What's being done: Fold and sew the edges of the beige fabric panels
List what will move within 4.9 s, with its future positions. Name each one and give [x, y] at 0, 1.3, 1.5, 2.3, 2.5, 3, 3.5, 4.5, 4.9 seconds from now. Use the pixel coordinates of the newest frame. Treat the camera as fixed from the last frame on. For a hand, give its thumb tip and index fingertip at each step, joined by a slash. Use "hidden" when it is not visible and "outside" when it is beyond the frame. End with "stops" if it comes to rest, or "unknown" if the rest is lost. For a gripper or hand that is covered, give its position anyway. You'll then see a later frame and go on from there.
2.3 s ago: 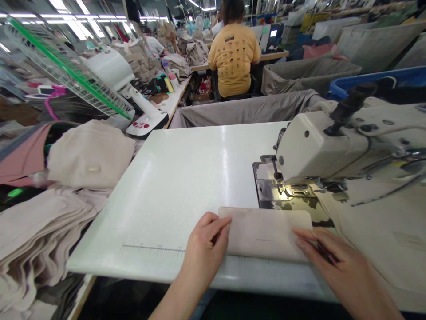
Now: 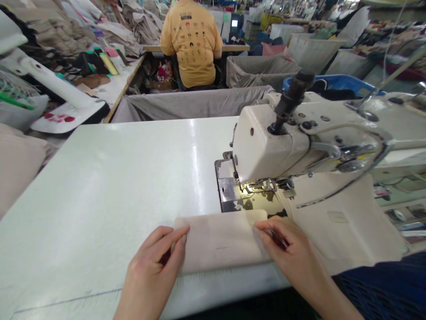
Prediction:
beige fabric panel: [222, 241] [225, 227] [227, 211] [227, 190] [227, 191] [227, 190] [226, 184] [221, 166] [219, 166]
small dark thread snips: [278, 238] [262, 237] [254, 237] [247, 230] [247, 230] [247, 229] [249, 231] [250, 218] [250, 219]
left hand: [185, 238]/[190, 235] [190, 216]/[193, 215] [221, 192]/[216, 178] [233, 179]/[235, 171] [233, 179]/[236, 169] [232, 178]/[238, 168] [236, 209]/[238, 208] [235, 202]/[246, 195] [234, 200]/[244, 192]
right hand: [261, 230]/[257, 234] [265, 234]/[257, 228] [253, 236]/[250, 227] [245, 229]/[244, 221] [246, 228]/[244, 222] [246, 227]/[244, 221] [248, 230]/[243, 216] [252, 219]/[242, 204] [251, 218]/[242, 204]

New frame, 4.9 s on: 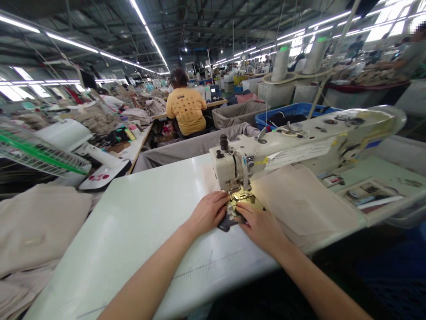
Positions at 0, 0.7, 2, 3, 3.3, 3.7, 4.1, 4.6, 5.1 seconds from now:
beige fabric panel: [212, 185] [206, 228] [202, 201] [204, 227] [218, 235] [216, 230] [206, 231] [206, 222] [205, 220]
small dark thread snips: [240, 220] [247, 236] [242, 220] [250, 216] [257, 222] [251, 243] [251, 244] [246, 231] [244, 230]
left hand: [226, 207]/[233, 201] [237, 239]/[241, 224] [228, 207]/[233, 201] [222, 227]/[233, 227] [204, 217]/[198, 217] [198, 220]/[190, 222] [225, 232]/[232, 226] [232, 221]/[238, 211] [231, 219]/[238, 209]
right hand: [240, 219]/[233, 210] [256, 235]/[240, 224] [247, 221]/[236, 211] [251, 217]/[242, 213] [255, 221]/[242, 212] [260, 246]/[240, 241] [260, 244]/[242, 242] [256, 230]/[238, 223] [254, 229]/[238, 224]

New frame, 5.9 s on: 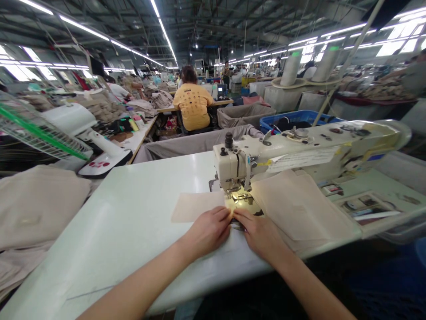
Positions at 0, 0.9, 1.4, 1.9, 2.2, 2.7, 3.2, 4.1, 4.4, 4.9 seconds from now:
beige fabric panel: [202, 208] [200, 193] [199, 203] [231, 240] [229, 233] [225, 217] [227, 216] [214, 219] hidden hidden
small dark thread snips: [238, 227] [236, 219] [236, 218] [244, 240] [240, 229] [246, 218] [249, 223] [249, 223] [259, 226] [298, 235]
left hand: [231, 227]/[235, 222] [226, 208]/[232, 203] [227, 212]/[230, 205] [231, 233]/[235, 226] [229, 223]/[232, 217] [225, 209]/[229, 200] [224, 213]/[231, 207] [221, 250]/[224, 231] [212, 212]/[216, 203] [212, 204]/[219, 194]
right hand: [248, 227]/[231, 216] [246, 221]/[231, 210] [245, 220]/[232, 211] [251, 240]/[238, 231] [246, 230]/[235, 223] [247, 219]/[237, 214] [249, 223]/[242, 219] [246, 221]/[242, 219] [255, 223]/[249, 223] [292, 233]/[285, 231]

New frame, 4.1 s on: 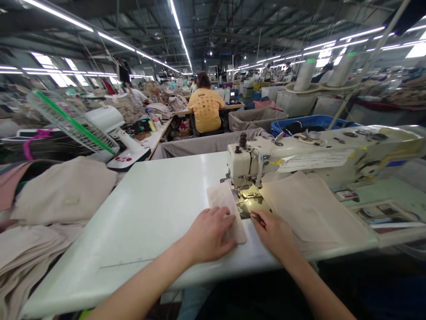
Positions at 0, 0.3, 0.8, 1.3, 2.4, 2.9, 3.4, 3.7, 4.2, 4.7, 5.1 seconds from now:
beige fabric panel: [308, 209] [308, 209] [306, 207] [282, 218] [232, 221] [229, 226] [230, 232] [230, 233] [230, 233] [230, 233] [227, 229]
small dark thread snips: [258, 220] [268, 222] [307, 235] [279, 244] [265, 229] [266, 230] stops
left hand: [231, 240]/[234, 224] [223, 206]/[227, 198] [223, 199]/[229, 191] [244, 224]/[266, 215] [207, 212]/[207, 225] [194, 226]/[195, 228] [201, 231]/[207, 228] [200, 230]/[207, 228] [199, 229]/[207, 227] [199, 228]/[207, 226] [201, 224]/[206, 226]
right hand: [255, 217]/[251, 216] [264, 219]/[258, 219] [302, 232]/[294, 230] [278, 241]/[268, 245] [253, 226]/[255, 229] [253, 226]/[253, 229] [253, 231]/[254, 232] [253, 232]/[255, 233] [252, 230]/[254, 232] [252, 231]/[255, 232] [255, 227]/[253, 231]

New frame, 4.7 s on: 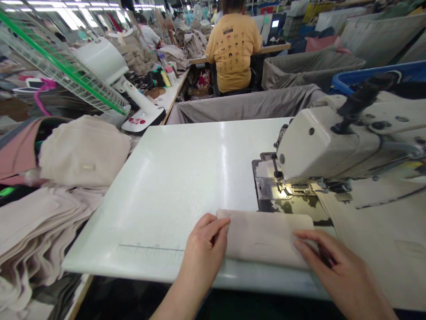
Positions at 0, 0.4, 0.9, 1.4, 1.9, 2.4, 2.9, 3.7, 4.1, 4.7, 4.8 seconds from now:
beige fabric panel: [264, 238] [261, 234] [261, 234] [261, 233] [259, 215] [268, 188] [266, 187] [267, 180] [263, 159] stops
small dark thread snips: [323, 254] [324, 251] [323, 250] [315, 242] [297, 243] [286, 233] [286, 230] [286, 226] [282, 208] [286, 214] [286, 214]
left hand: [224, 225]/[233, 222] [226, 223]/[232, 222] [229, 223]/[232, 223] [230, 224]/[231, 222] [242, 198]/[235, 196] [271, 178]/[272, 168] [271, 177]/[276, 168] [282, 222]/[287, 219] [277, 198]/[282, 198] [278, 199]/[286, 195] [278, 198]/[284, 194]
right hand: [298, 243]/[297, 240] [302, 238]/[296, 238] [302, 237]/[297, 242] [301, 233]/[296, 237] [294, 238]/[291, 231] [285, 229]/[280, 219] [287, 228]/[280, 220] [292, 228]/[279, 210] [290, 210]/[276, 196] [294, 218]/[279, 200] [294, 218]/[278, 201]

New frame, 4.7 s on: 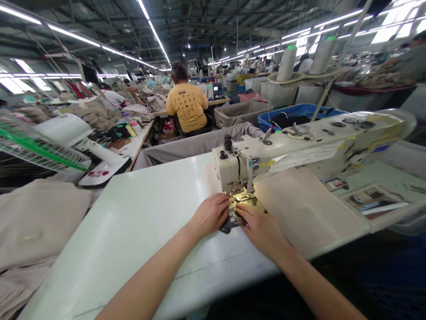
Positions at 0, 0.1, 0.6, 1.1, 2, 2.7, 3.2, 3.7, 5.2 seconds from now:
beige fabric panel: [215, 185] [214, 184] [203, 209] [205, 228] [202, 202] [201, 207] [204, 239] [217, 230] [217, 229]
small dark thread snips: [240, 220] [240, 220] [242, 222] [247, 238] [241, 226] [248, 223] [259, 218] [256, 242] [248, 229]
left hand: [230, 209]/[236, 205] [230, 209]/[235, 205] [235, 224]/[235, 217] [238, 241]/[242, 226] [230, 208]/[233, 201] [230, 218]/[233, 206] [212, 216]/[216, 214] [197, 218]/[191, 220] [196, 221]/[188, 222]
right hand: [246, 221]/[233, 211] [246, 222]/[233, 212] [248, 223]/[236, 214] [256, 238]/[239, 226] [247, 226]/[235, 215] [251, 224]/[241, 216] [254, 218]/[248, 214] [260, 244]/[242, 238] [247, 234]/[241, 214]

